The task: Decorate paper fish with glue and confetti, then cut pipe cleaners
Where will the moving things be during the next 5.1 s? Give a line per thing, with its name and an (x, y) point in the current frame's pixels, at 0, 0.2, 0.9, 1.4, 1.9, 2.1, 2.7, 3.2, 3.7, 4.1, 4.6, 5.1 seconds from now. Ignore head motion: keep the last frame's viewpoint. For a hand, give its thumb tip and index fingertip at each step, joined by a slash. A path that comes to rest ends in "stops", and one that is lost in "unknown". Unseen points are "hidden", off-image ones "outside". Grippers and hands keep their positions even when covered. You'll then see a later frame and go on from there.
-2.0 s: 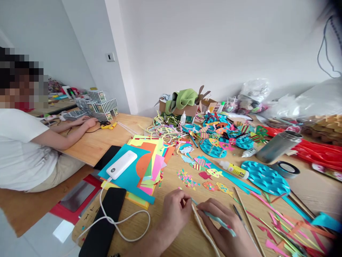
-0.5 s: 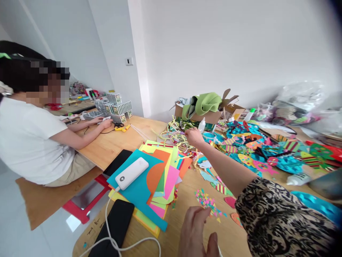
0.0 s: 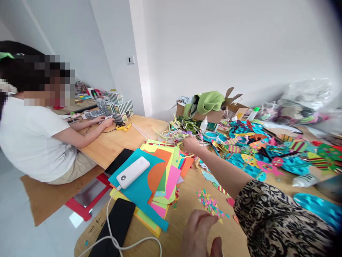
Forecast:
lime green pipe cleaner: hidden hidden (167, 133) (203, 214) (227, 244) (223, 239) outside outside outside outside outside outside
left hand: (216, 241)/(219, 219) (218, 242)/(220, 221) (214, 234)/(215, 217) (198, 207)/(201, 206) (212, 223)/(214, 224) (203, 213)/(205, 210) (209, 219)/(208, 219) (204, 212)/(207, 212) (192, 200)/(192, 209) (193, 199)/(198, 205) (196, 204)/(198, 202) (192, 202)/(191, 196)
right hand: (181, 146)/(183, 143) (179, 142)/(180, 141) (177, 132)/(177, 135) (227, 225)/(224, 222) outside outside outside outside outside outside outside outside

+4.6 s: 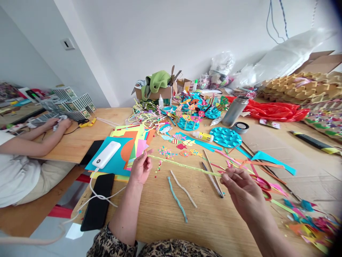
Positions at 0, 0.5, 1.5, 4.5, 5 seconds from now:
lime green pipe cleaner: (184, 166) (182, 169) (186, 171) (196, 187) (187, 176)
left hand: (148, 150)/(152, 151) (144, 149)/(148, 149) (151, 153)/(151, 151) (162, 162)/(165, 161) (177, 200)/(178, 197)
right hand: (224, 175)/(228, 172) (218, 182)/(222, 184) (216, 189)/(217, 194) unknown

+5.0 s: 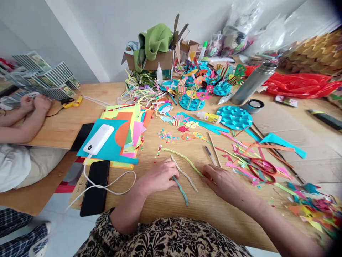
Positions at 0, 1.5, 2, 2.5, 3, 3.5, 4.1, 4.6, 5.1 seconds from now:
light blue pipe cleaner: (181, 189) hidden hidden hidden hidden (180, 174) stops
pale yellow pipe cleaner: hidden hidden (117, 66) (130, 38) (132, 61) (164, 150) (189, 160) (196, 174) (207, 159)
right hand: (205, 177)/(206, 180) (122, 102)/(122, 97) (119, 73)/(124, 76) (124, 53)/(128, 55) (139, 71)/(142, 73) (178, 157)/(183, 162) (228, 177)/(221, 181) (231, 201)/(238, 210) (240, 197)/(244, 209)

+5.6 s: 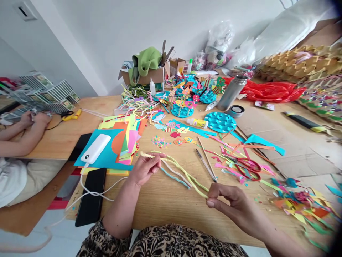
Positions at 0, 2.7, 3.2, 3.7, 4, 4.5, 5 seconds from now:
pale yellow pipe cleaner: (177, 166) (188, 159) stops
pale pink pipe cleaner: hidden hidden hidden (119, 116) (144, 147) (169, 154) (176, 154)
left hand: (161, 157)/(164, 156) (157, 147)/(154, 137) (153, 149)/(154, 140) (142, 143)/(144, 138) (142, 140)/(145, 141) (152, 144)/(153, 144) (156, 148)/(158, 151)

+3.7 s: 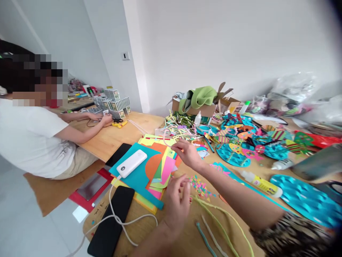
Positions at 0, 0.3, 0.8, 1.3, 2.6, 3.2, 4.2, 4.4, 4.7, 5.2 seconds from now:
pale pink pipe cleaner: (165, 140) (190, 191) (222, 219) (237, 227) (233, 240) (239, 235) outside outside outside outside
left hand: (186, 183)/(189, 177) (191, 183)/(191, 182) (200, 192)/(198, 189) (206, 201)/(205, 205) (210, 205)/(205, 205) (221, 218)/(214, 209) (262, 242)/(247, 221) (278, 251)/(259, 228) outside/(264, 233) outside/(264, 232)
right hand: (173, 148)/(171, 150) (208, 204)/(206, 211) (253, 248)/outside outside outside outside outside outside outside outside

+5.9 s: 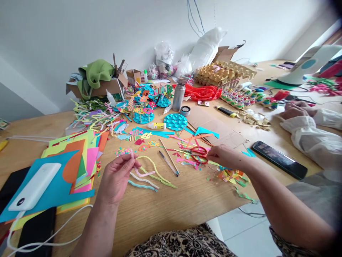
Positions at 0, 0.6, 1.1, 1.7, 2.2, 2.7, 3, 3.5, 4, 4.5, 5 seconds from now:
pale pink pipe cleaner: (139, 175) (140, 176) (153, 185) (172, 192) (179, 202) (187, 201) (193, 200) (196, 198) (196, 198) (135, 224) (129, 233)
red-handled scissors: (197, 153) (199, 151) (210, 142) (221, 178) (225, 202) (234, 198) (243, 198) (236, 195) (212, 188) (191, 182) (156, 182)
left hand: (136, 161)/(134, 156) (136, 162)/(136, 157) (153, 163)/(154, 160) (188, 167)/(188, 166) (204, 174)/(201, 176) (214, 174)/(212, 179) (220, 176)/(222, 184) (221, 175)/(220, 182) (220, 175)/(221, 180) (150, 181)/(150, 182) (132, 187)/(135, 183)
right hand: (208, 157)/(212, 164) (205, 147)/(201, 147) (225, 142)/(228, 143) (221, 177)/(212, 180) (206, 201)/(219, 206) (214, 192)/(226, 205) (225, 189)/(234, 209) (225, 183)/(233, 214) unknown

